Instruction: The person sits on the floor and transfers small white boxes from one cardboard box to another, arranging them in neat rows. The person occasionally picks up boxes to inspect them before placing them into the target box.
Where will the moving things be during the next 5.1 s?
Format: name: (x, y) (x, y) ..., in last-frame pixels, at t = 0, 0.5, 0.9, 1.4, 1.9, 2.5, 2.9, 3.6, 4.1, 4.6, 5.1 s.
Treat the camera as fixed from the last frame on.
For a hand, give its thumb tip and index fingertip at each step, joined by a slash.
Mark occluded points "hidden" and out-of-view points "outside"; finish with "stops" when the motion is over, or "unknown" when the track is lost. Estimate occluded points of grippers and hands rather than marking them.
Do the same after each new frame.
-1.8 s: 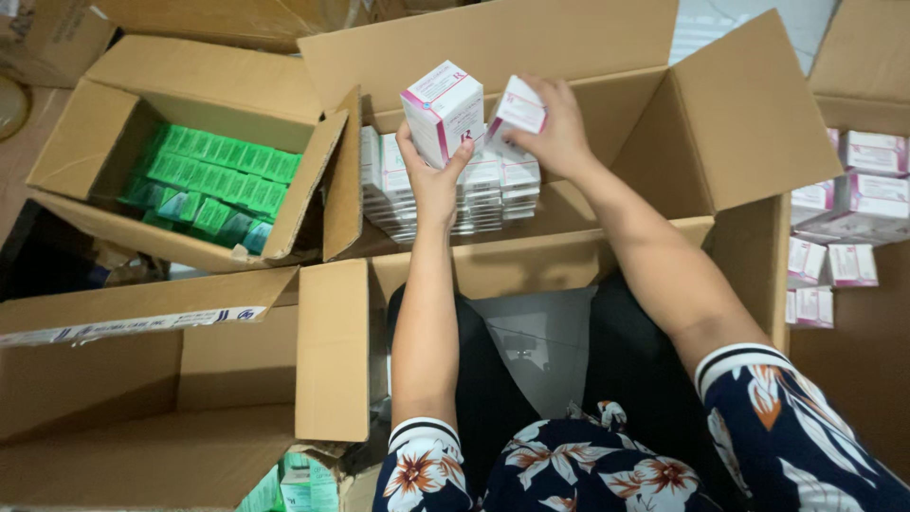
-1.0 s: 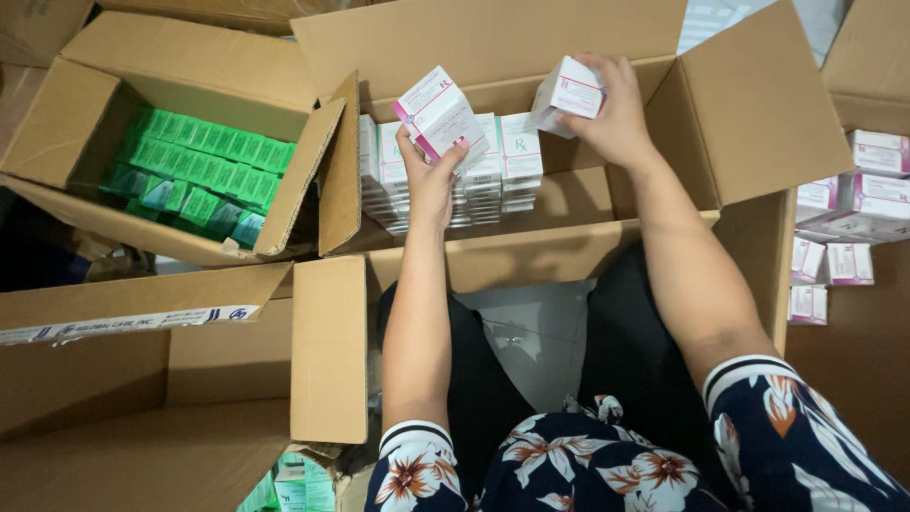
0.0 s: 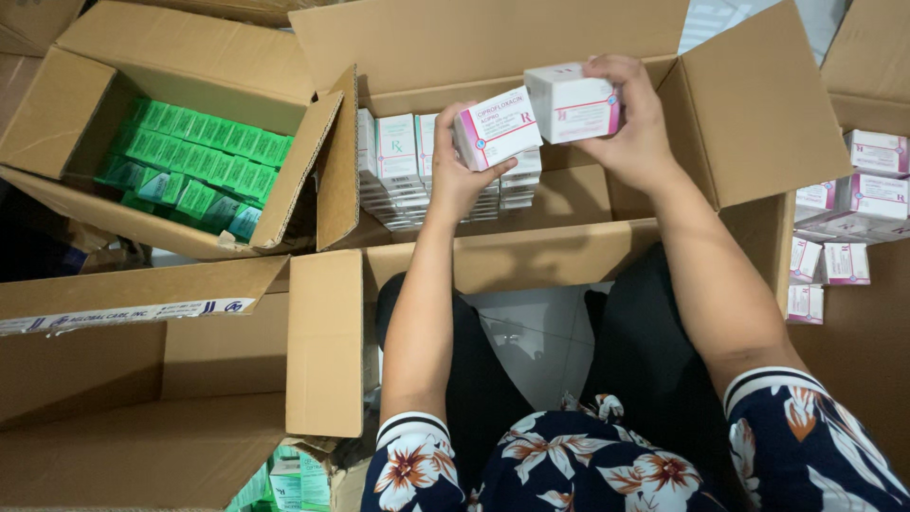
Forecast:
white and pink medicine box: (498, 128) (498, 135) (479, 151) (504, 178) (504, 142) (478, 130) (493, 144) (496, 143) (423, 122) (438, 130) (481, 136)
white and pink medicine box: (572, 102) (564, 110) (595, 108) (578, 117) (572, 126) (559, 124) (563, 126) (563, 121) (559, 152) (539, 163) (533, 174)
left hand: (515, 163)/(466, 105) (517, 169)/(474, 108) (494, 186)/(488, 112) (506, 224)/(512, 143) (513, 178)/(498, 117) (496, 170)/(464, 103) (510, 178)/(471, 114) (508, 177)/(475, 117) (451, 149)/(400, 106) (461, 160)/(414, 109) (492, 168)/(455, 113)
right hand: (562, 136)/(591, 72) (556, 142)/(580, 83) (617, 136)/(630, 49) (601, 122)/(602, 58) (603, 146)/(591, 58) (564, 168)/(580, 78) (586, 154)/(579, 92) (576, 154)/(575, 89) (571, 168)/(557, 138) (537, 185)/(539, 154) (557, 114)/(556, 102)

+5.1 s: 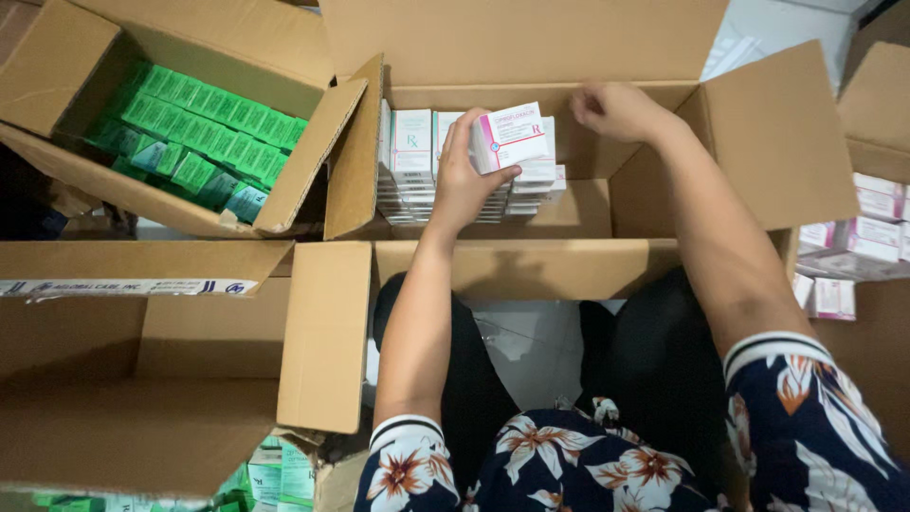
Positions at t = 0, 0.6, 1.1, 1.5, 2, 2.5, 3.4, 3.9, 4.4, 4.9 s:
white and pink medicine box: (510, 138) (523, 168) (537, 157) (544, 159) (528, 154) (529, 158) (543, 167) stops
clear plastic medicine bottle: hidden hidden hidden hidden hidden (517, 157) (546, 146) (564, 138) (575, 126) (589, 116)
left hand: (518, 171)/(487, 113) (519, 213)/(515, 121) (541, 196)/(529, 117) (528, 194)/(525, 124) (514, 185)/(501, 120) (517, 193)/(500, 121) (526, 207)/(539, 130) (535, 198)/(526, 112) stops
right hand: (583, 122)/(583, 110) (539, 197)/(539, 144) (562, 163)/(551, 120) (574, 165)/(587, 121) (573, 170)/(568, 159) (574, 175)/(550, 133) (555, 191)/(548, 150) (577, 138)/(576, 116) (605, 106)/(597, 81) (624, 85)/(617, 71)

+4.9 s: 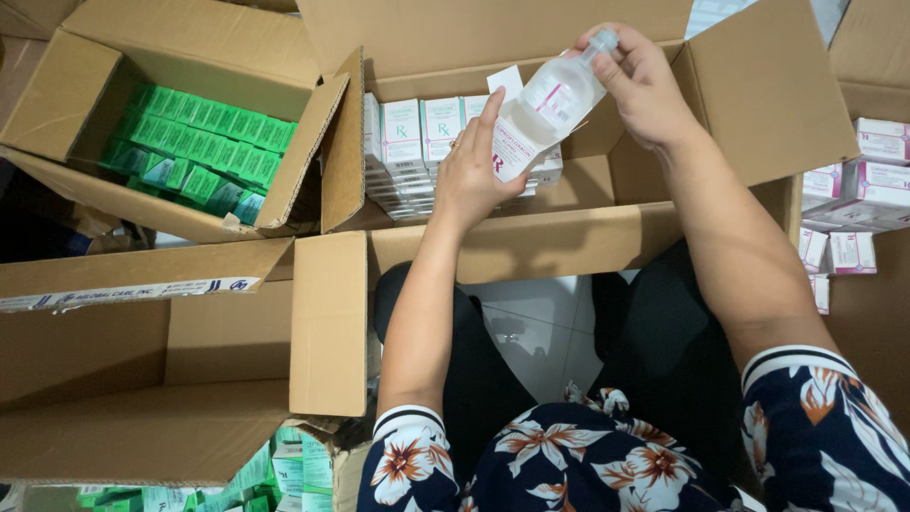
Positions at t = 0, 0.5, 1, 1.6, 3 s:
left hand: (522, 175)/(498, 88) (522, 176)/(498, 89) (522, 175)/(499, 88) (524, 175)/(506, 89) (535, 180)/(529, 102)
right hand: (593, 57)/(585, 44) (584, 70)/(582, 51) (589, 69)/(581, 49) (587, 78)/(579, 55) (589, 65)/(588, 60)

